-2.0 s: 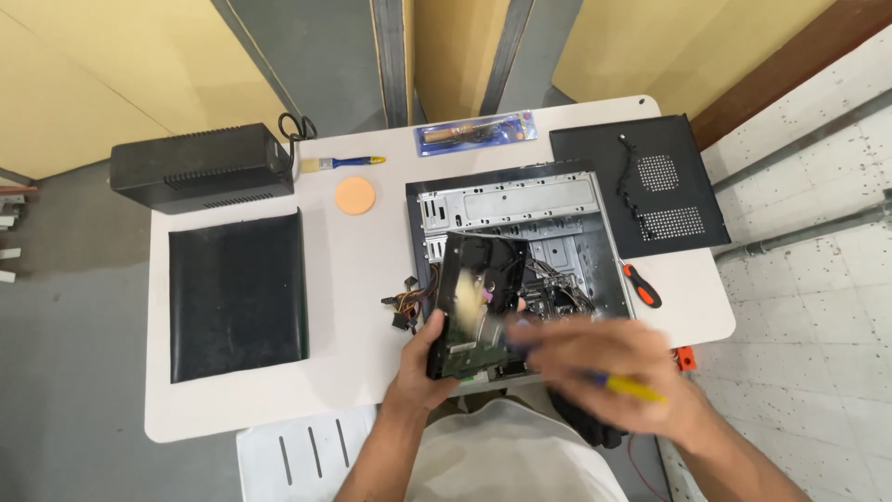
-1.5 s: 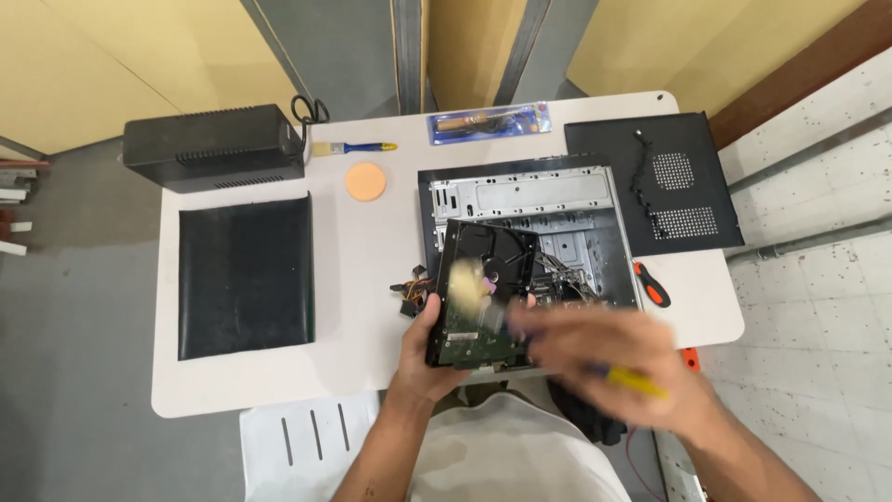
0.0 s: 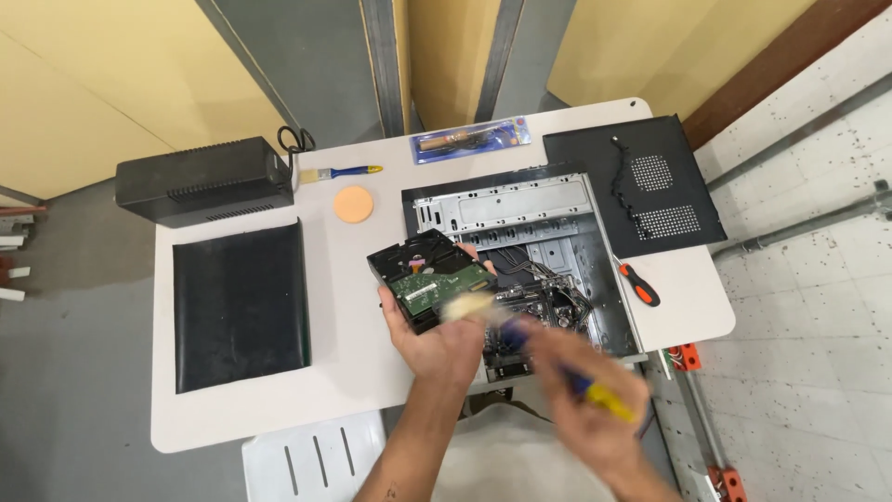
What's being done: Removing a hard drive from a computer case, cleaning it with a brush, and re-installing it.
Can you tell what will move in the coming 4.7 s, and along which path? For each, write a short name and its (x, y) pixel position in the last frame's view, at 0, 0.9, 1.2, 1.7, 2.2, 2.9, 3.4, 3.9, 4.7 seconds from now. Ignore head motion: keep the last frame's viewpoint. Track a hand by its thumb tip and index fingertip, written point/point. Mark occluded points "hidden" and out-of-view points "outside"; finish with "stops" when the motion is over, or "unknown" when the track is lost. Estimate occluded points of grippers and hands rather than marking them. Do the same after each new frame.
hard drive: (429, 280) (446, 305) (433, 319) (428, 323) (423, 330) (417, 294) (410, 276) (406, 277) (417, 275)
blue and yellow paintbrush: (541, 351) (508, 380) (544, 371) (498, 352) (515, 405) (509, 354) (478, 369) (495, 363) (561, 338)
left hand: (383, 285)/(418, 251) (415, 282)/(468, 280) (418, 279)/(459, 291) (403, 276)/(403, 269) (405, 284)/(427, 268) (397, 270)/(441, 279) (380, 254)/(418, 251) (380, 255)/(421, 256) (395, 272)/(412, 267)
right hand: (534, 357)/(530, 346) (471, 372)/(466, 363) (552, 369)/(519, 351) (525, 379)/(498, 356) (546, 424)/(497, 407) (527, 384)/(506, 357) (477, 413)/(485, 393) (508, 403)/(493, 374) (569, 338)/(553, 358)

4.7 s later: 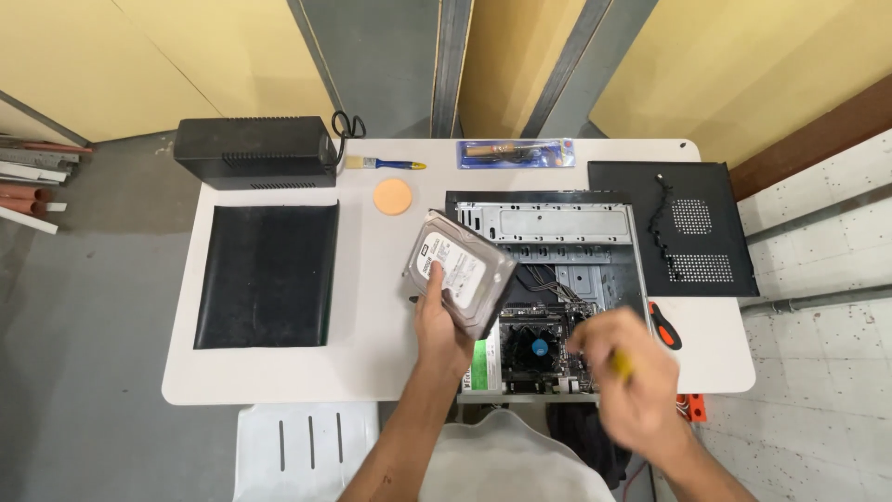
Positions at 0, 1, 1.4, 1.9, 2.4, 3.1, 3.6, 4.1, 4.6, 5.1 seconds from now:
hard drive: (459, 273) (484, 296) (471, 289) (486, 289) (479, 291) (506, 314) (475, 279) (473, 291) (534, 330) (513, 371)
blue and yellow paintbrush: (608, 356) (623, 386) (565, 366) (561, 419) (547, 456) (591, 287) (528, 420) (659, 329) (604, 300) (552, 303)
left hand: (439, 266)/(454, 264) (465, 285)/(484, 284) (452, 278)/(471, 285) (464, 282)/(484, 278) (455, 285)/(475, 279) (511, 348)/(499, 300) (473, 288)/(481, 277) (493, 307)/(475, 283) (404, 427)/(472, 311) (479, 339)/(518, 363)
right hand: (620, 356)/(594, 375) (651, 457)/(625, 366) (559, 415)/(558, 377) (561, 461)/(550, 432) (556, 474)/(526, 467) (565, 304)/(560, 276) outside/(519, 456) (626, 339)/(624, 333) (608, 312)/(595, 275) (531, 320)/(512, 283)

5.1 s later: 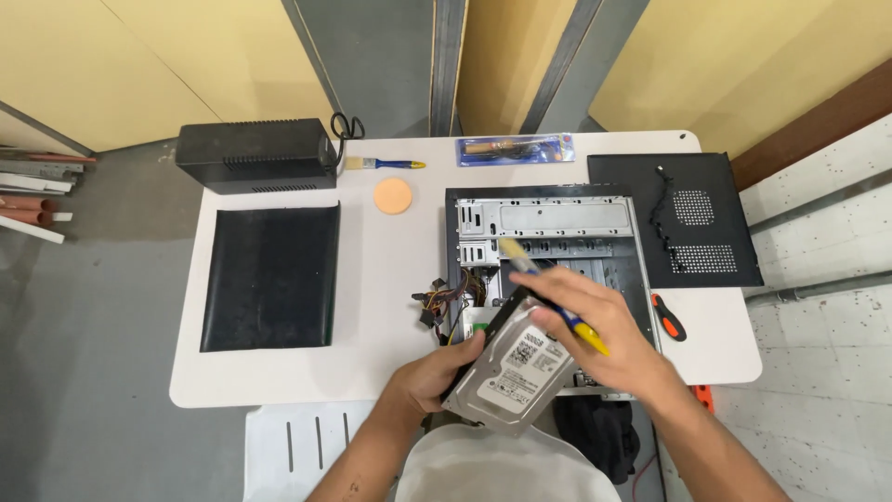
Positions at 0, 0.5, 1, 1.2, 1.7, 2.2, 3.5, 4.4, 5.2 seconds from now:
hard drive: (516, 365) (494, 307) (483, 316) (478, 305) (469, 287) (489, 292) (526, 299) (518, 314) (518, 317)
blue and yellow paintbrush: (553, 296) (510, 411) (514, 347) (515, 343) (550, 383) (588, 400) (576, 396) (607, 345) (631, 338)
left hand: (482, 335)/(521, 358) (448, 282)/(521, 294) (442, 296)/(495, 303) (434, 287)/(499, 300) (418, 270)/(501, 263) (439, 272)/(520, 275) (489, 290)/(539, 292) (479, 296)/(532, 299) (466, 301)/(540, 289)
right hand: (533, 314)/(513, 277) (487, 438)/(484, 421) (509, 371)/(503, 370) (508, 368)/(494, 349) (558, 404)/(541, 374) (589, 410)/(580, 383) (578, 402)/(545, 394) (593, 370)/(586, 359) (618, 361)/(607, 351)

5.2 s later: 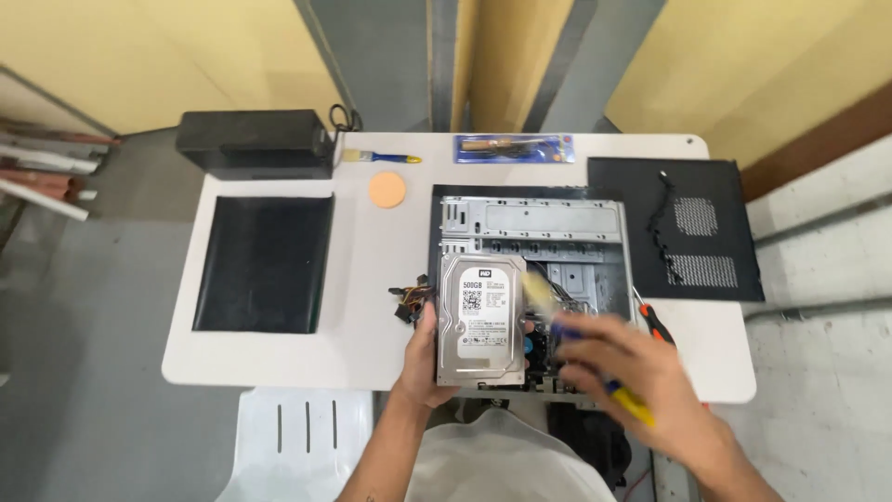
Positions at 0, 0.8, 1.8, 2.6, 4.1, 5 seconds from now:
hard drive: (481, 319) (217, 257) (231, 224) (238, 227) (238, 227) (239, 219)
blue and yellow paintbrush: (583, 349) (415, 325) (312, 292) (345, 352) (645, 263) (702, 443)
open computer case: (535, 289) (535, 289) (535, 289) (535, 289) (531, 295) (576, 314)
left hand: (428, 299)/(508, 292) (215, 262)/(199, 239) (223, 225)/(199, 218) (274, 251)/(214, 231) (527, 206)/(527, 208) (227, 204)/(231, 207)
right hand: (568, 371)/(559, 360) (396, 304)/(398, 325) (293, 297)/(292, 266) (318, 355)/(321, 339) (622, 258)/(636, 254) (686, 413)/(686, 422)

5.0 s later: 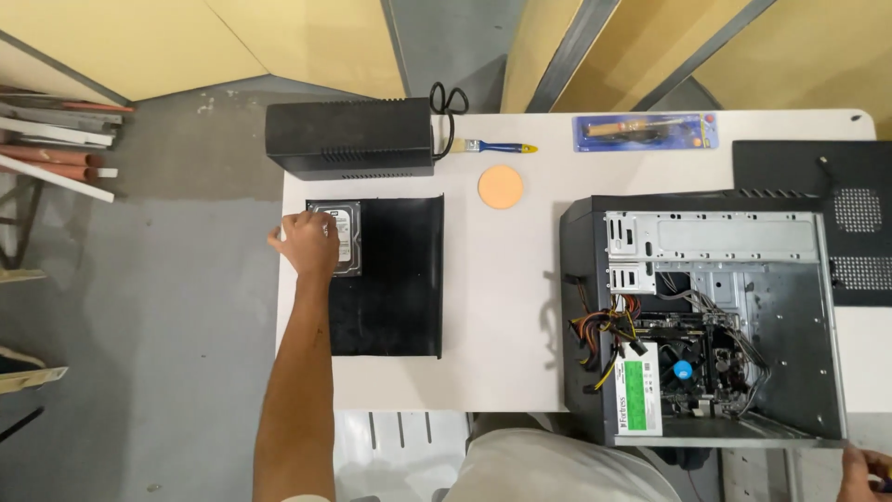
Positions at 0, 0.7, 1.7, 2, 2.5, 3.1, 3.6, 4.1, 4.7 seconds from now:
blue and yellow paintbrush: (878, 481) (636, 441) (849, 472) (771, 423) (762, 451) (853, 262) (789, 238) (787, 264) (787, 264)
orange and black screwdriver: (842, 338) (842, 338) (842, 338) (842, 338) (842, 338) (842, 338) (842, 338) (845, 328) outside
left hand: (325, 222)/(330, 226) (558, 364)/(582, 372) (831, 471)/(805, 476) (791, 463)/(758, 425) (670, 425)/(633, 396) (705, 419)/(631, 371) (695, 414)/(627, 370) (699, 412)/(632, 367) (663, 414)/(600, 384)
right hand: (854, 446)/(854, 455) (633, 441)/(615, 448) outside (833, 444)/(807, 438) (829, 462)/(808, 460) outside (820, 259)/(832, 262) (803, 340)/(816, 323) (856, 375)/(847, 383)

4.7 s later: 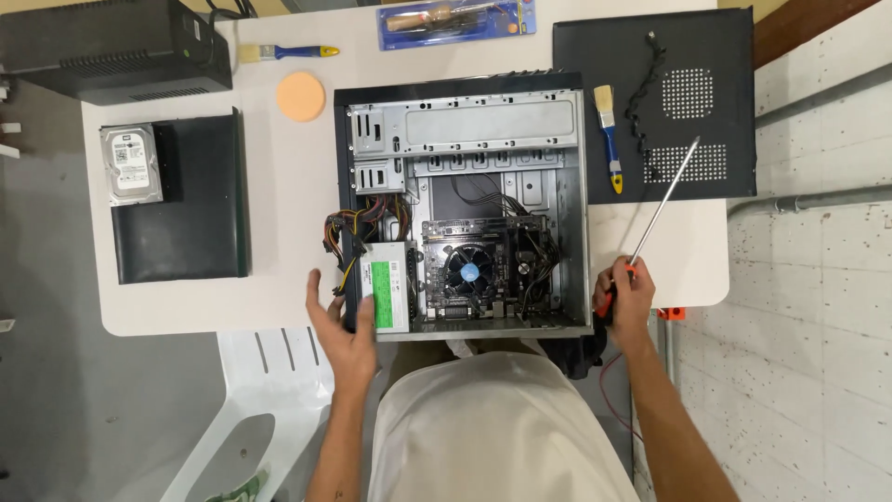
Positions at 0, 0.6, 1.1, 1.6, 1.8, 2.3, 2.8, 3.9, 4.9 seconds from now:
orange and black screwdriver: (645, 237) (610, 256) (618, 229) (417, 378) (408, 393) (405, 395) (407, 399) (410, 402) (403, 404)
open computer case: (463, 209) (459, 195) (455, 170) (447, 205) stops
left hand: (368, 299)/(308, 274) (347, 290)/(322, 260) (351, 262)/(324, 234) (378, 281)/(399, 273) (402, 284)/(410, 292) (395, 295)/(413, 296) (399, 294)/(417, 291) (396, 292)/(418, 293) (415, 375)/(407, 364)
right hand: (619, 256)/(613, 266) (576, 309)/(587, 282) (578, 278)/(601, 253) (433, 424)/(430, 396) (420, 435)/(410, 417) (419, 432)/(407, 414) (423, 434)/(411, 416) (434, 433)/(404, 426) (421, 439)/(423, 435)

